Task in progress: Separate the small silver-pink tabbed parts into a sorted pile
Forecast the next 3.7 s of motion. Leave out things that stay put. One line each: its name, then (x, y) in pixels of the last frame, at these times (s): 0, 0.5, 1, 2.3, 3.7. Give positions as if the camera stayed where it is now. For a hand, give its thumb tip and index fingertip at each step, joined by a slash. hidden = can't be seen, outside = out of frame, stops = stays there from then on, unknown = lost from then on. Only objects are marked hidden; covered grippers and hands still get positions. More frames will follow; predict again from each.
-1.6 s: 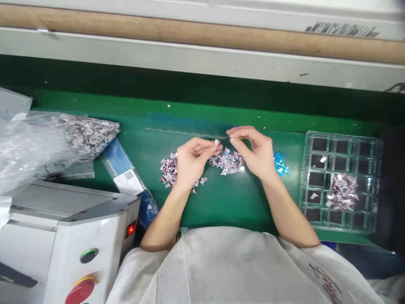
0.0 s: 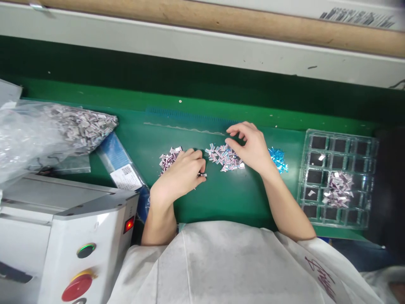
small silver-pink tabbed part: (204, 175) (208, 166) (212, 145) hidden hidden
left hand: (203, 176)/(200, 176) (208, 168)/(207, 172) (217, 150)/(212, 149) (205, 160)/(204, 156) (214, 151)/(210, 148)
right hand: (231, 139)/(227, 134) (243, 126)/(238, 121) (243, 126)/(237, 128) (224, 146)/(219, 141) (242, 125)/(236, 127)

